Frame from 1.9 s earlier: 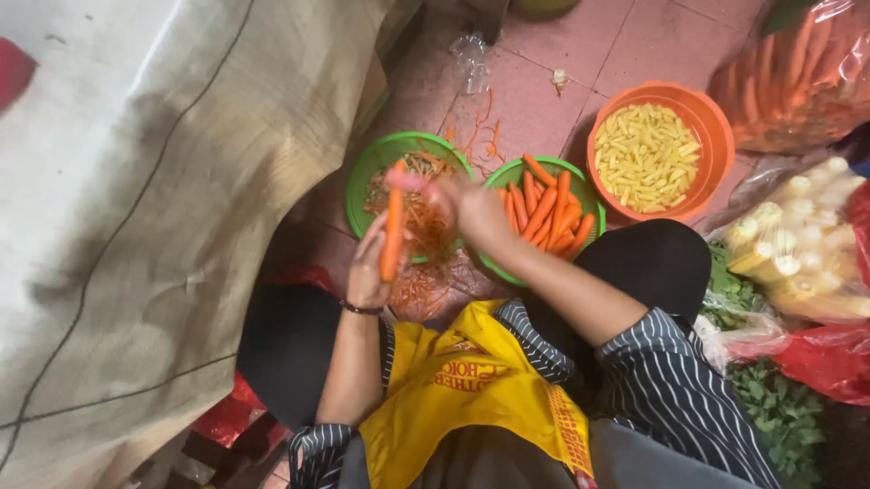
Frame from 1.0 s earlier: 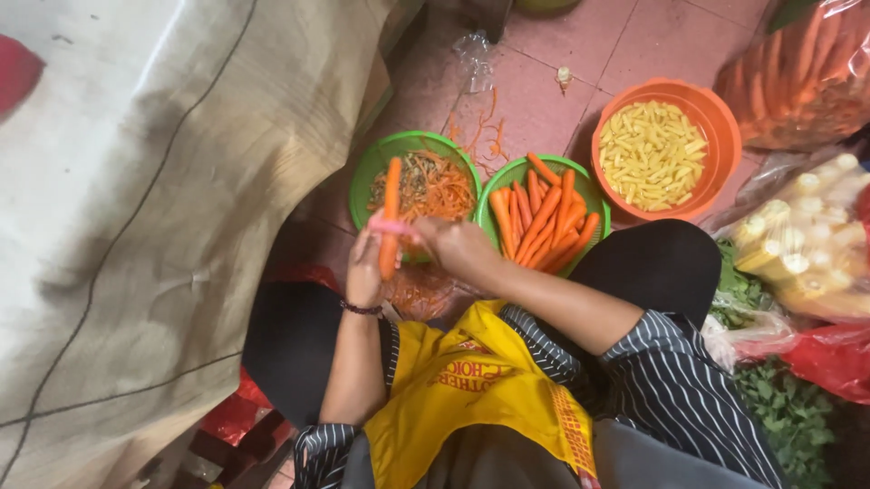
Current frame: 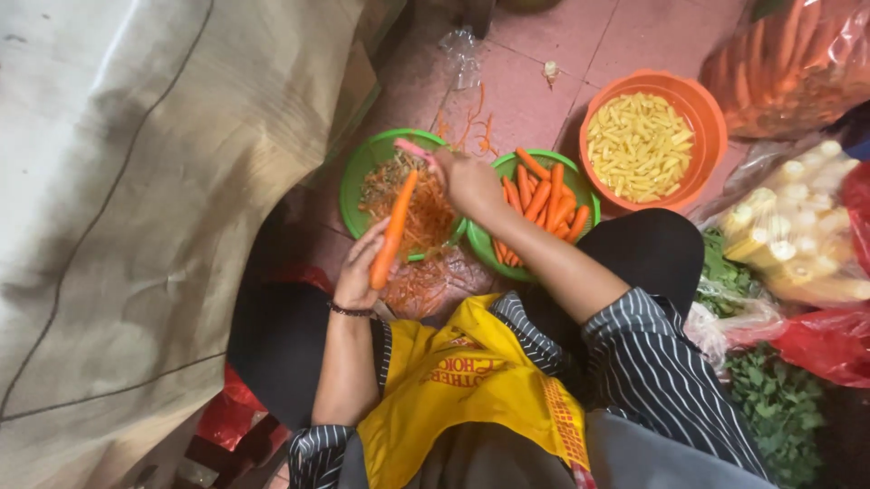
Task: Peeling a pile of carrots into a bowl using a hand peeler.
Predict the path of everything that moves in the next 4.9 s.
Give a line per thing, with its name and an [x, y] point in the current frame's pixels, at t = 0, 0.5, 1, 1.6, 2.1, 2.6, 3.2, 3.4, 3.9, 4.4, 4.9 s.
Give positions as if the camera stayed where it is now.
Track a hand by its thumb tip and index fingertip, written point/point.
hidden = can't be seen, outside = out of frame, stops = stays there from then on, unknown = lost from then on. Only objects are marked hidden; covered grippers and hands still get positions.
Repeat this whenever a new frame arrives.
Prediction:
pink hand peeler: [417, 152] [421, 190] [380, 228] [396, 188] [405, 179] [401, 189] [378, 255] [384, 210] [401, 176] [400, 196] [378, 261]
tapered orange carrot: [394, 230] [380, 224] [374, 272] [386, 267] [392, 268] [384, 268] [371, 264] [378, 268] [383, 266] [380, 263] [374, 264]
left hand: [380, 241]/[389, 221] [338, 226]/[333, 220] [355, 227]/[374, 209] [376, 222]/[391, 207] [379, 223]/[393, 211] [367, 222]/[382, 209] [351, 221]/[361, 207] [366, 220]/[374, 206] [371, 221]/[388, 206] [362, 216]/[384, 206] [354, 218]/[379, 215]
right hand: [427, 168]/[435, 165] [410, 220]/[412, 210] [401, 242]/[408, 239] [417, 206]/[426, 203] [427, 206]/[433, 200] [419, 210]/[425, 205] [395, 261]/[405, 253] [402, 223]/[416, 219] [418, 193]/[427, 189] [421, 204]/[432, 204] [402, 257]/[405, 253]

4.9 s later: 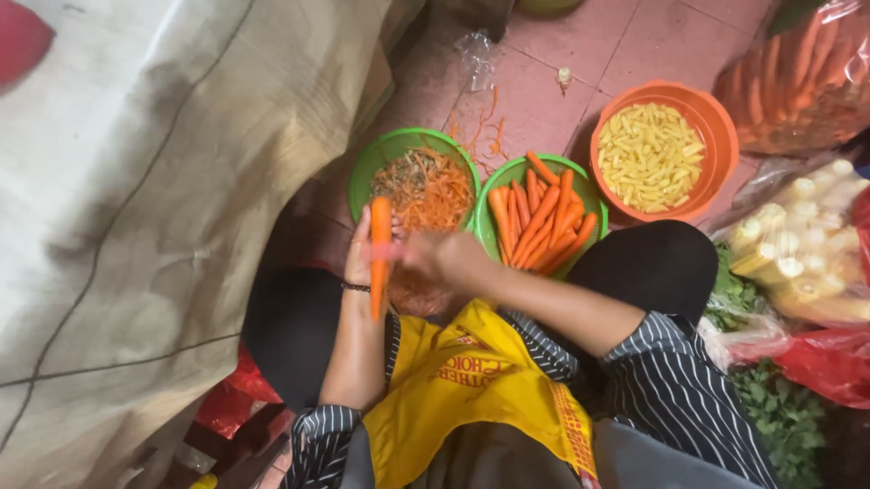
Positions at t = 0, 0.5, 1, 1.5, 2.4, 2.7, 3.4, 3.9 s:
pink hand peeler: [387, 251] [386, 260] [401, 220] [411, 183] [395, 241] [423, 195] [400, 205] [422, 158]
tapered orange carrot: [379, 255] [382, 257] [385, 261] [390, 265] [407, 291] [427, 254] [397, 195] [408, 204]
left hand: [363, 208]/[387, 207] [366, 210]/[380, 203] [377, 214]/[389, 199] [382, 215]/[401, 208] [375, 224]/[370, 216] [386, 217]/[380, 201] [383, 216]/[392, 205] [392, 221]/[406, 213]
right hand: [411, 249]/[414, 246] [403, 273]/[411, 264] [410, 238]/[416, 226] [425, 205]/[438, 202] [403, 261]/[408, 255] [417, 215]/[414, 207] [421, 215]/[425, 205] [438, 177]/[444, 175]

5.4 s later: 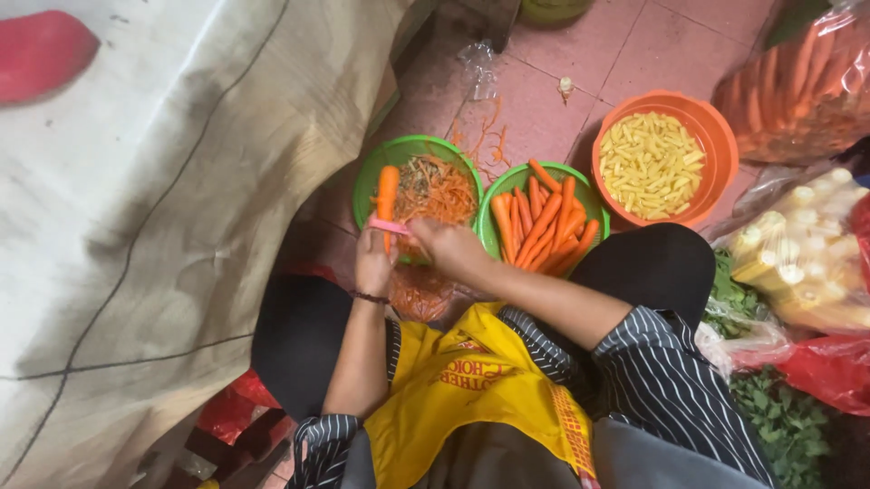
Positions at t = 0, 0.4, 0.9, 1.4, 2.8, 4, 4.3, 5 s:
pink hand peeler: [391, 227] [393, 218] [395, 203] [410, 175] [397, 210] [421, 168] [396, 215] [507, 232]
tapered orange carrot: [386, 206] [393, 205] [399, 208] [400, 218] [397, 222] [384, 229] [378, 219] [484, 221]
left hand: [376, 224]/[391, 216] [384, 227]/[390, 217] [382, 225]/[396, 213] [383, 232]/[397, 217] [392, 227]/[400, 215] [382, 215]/[399, 218] [373, 217]/[386, 208] [360, 209]/[359, 209]
right hand: [414, 240]/[420, 231] [426, 217]/[430, 207] [412, 223]/[419, 215] [428, 198]/[421, 187] [420, 211]/[428, 201] [447, 187]/[442, 169] [401, 237]/[410, 219] [510, 257]/[506, 242]

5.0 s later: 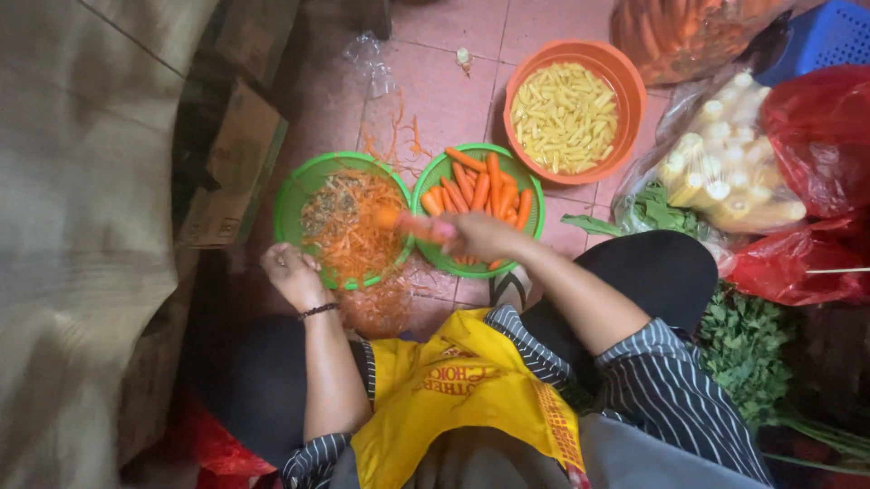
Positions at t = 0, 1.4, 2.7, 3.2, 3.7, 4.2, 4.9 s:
pink hand peeler: [438, 228] [431, 209] [318, 252] [320, 193] [326, 187] [322, 242] [326, 196]
left hand: [286, 246]/[286, 246] [324, 241]/[309, 219] [329, 264]/[331, 243] [335, 267]/[330, 240] [332, 267]/[329, 243] [319, 263]/[318, 243] [336, 267]/[323, 243]
right hand: [448, 253]/[440, 238] [437, 218]/[444, 211] [355, 237]/[348, 226] [357, 209]/[352, 197] [352, 205]/[352, 195] [346, 238]/[348, 227] [363, 209]/[357, 195]

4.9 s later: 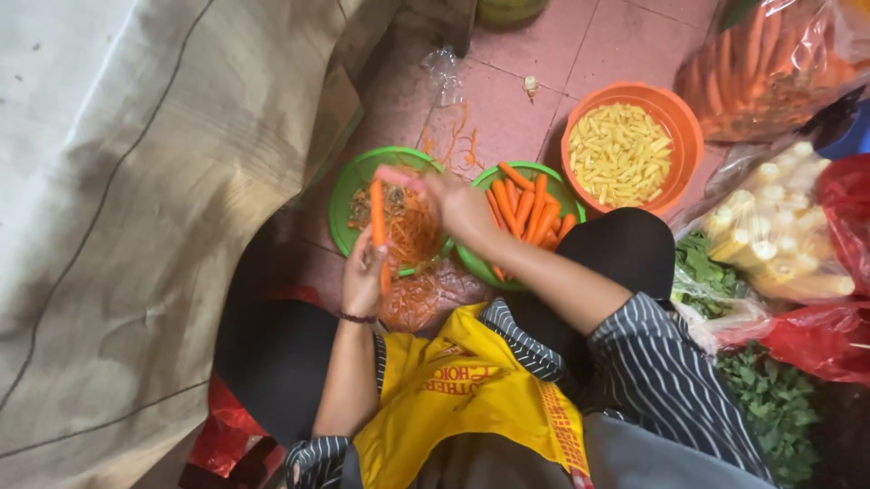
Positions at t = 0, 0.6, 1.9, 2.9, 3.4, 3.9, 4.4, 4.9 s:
pink hand peeler: [400, 178] [391, 191] [410, 172] [380, 233] [379, 233] [381, 202] [405, 167] [391, 182]
left hand: [387, 249]/[378, 225] [390, 250]/[382, 222] [386, 248]/[384, 222] [370, 240]/[375, 220] [370, 240]/[375, 217] [370, 244]/[377, 224] [375, 244]/[381, 221] [365, 231]/[374, 212]
right hand: [429, 198]/[427, 184] [429, 213]/[422, 195] [429, 196]/[425, 186] [409, 230]/[412, 223] [401, 231]/[410, 223] [402, 217]/[409, 210] [422, 192]/[425, 186] [411, 194]/[416, 183]

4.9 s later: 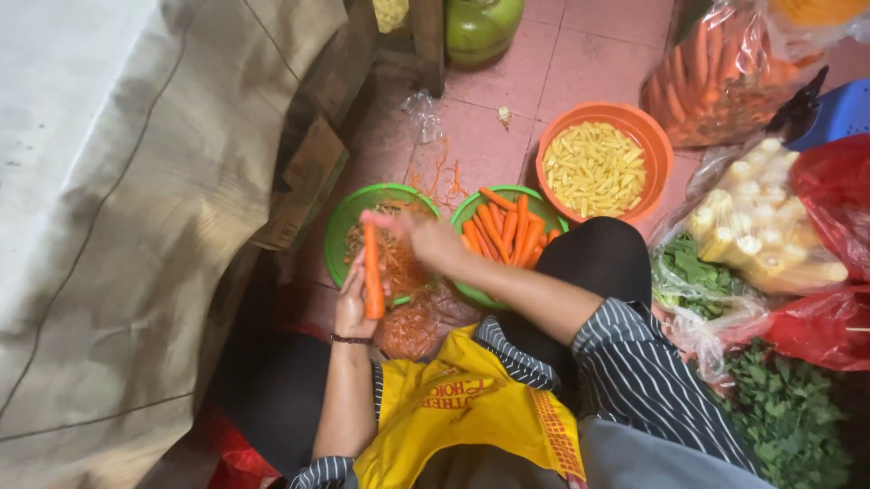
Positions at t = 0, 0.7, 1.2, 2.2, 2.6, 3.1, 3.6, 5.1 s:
pink hand peeler: [382, 220] [401, 208] [394, 229] [379, 317] [375, 278] [376, 324] [384, 298] [392, 220]
tapered orange carrot: [372, 269] [390, 265] [375, 264] [373, 291] [376, 298] [373, 296] [384, 299] [384, 304]
left hand: [362, 268]/[370, 249] [379, 267]/[386, 251] [368, 264]/[380, 252] [342, 258]/[356, 248] [355, 261]/[359, 243] [346, 257]/[360, 244] [361, 262]/[370, 247] [367, 259]/[384, 250]
right hand: [401, 229]/[406, 219] [418, 224]/[418, 218] [410, 238]/[412, 227] [402, 313]/[403, 305] [395, 285]/[404, 278] [401, 298]/[400, 295] [401, 289]/[408, 284] [404, 244]/[410, 237]

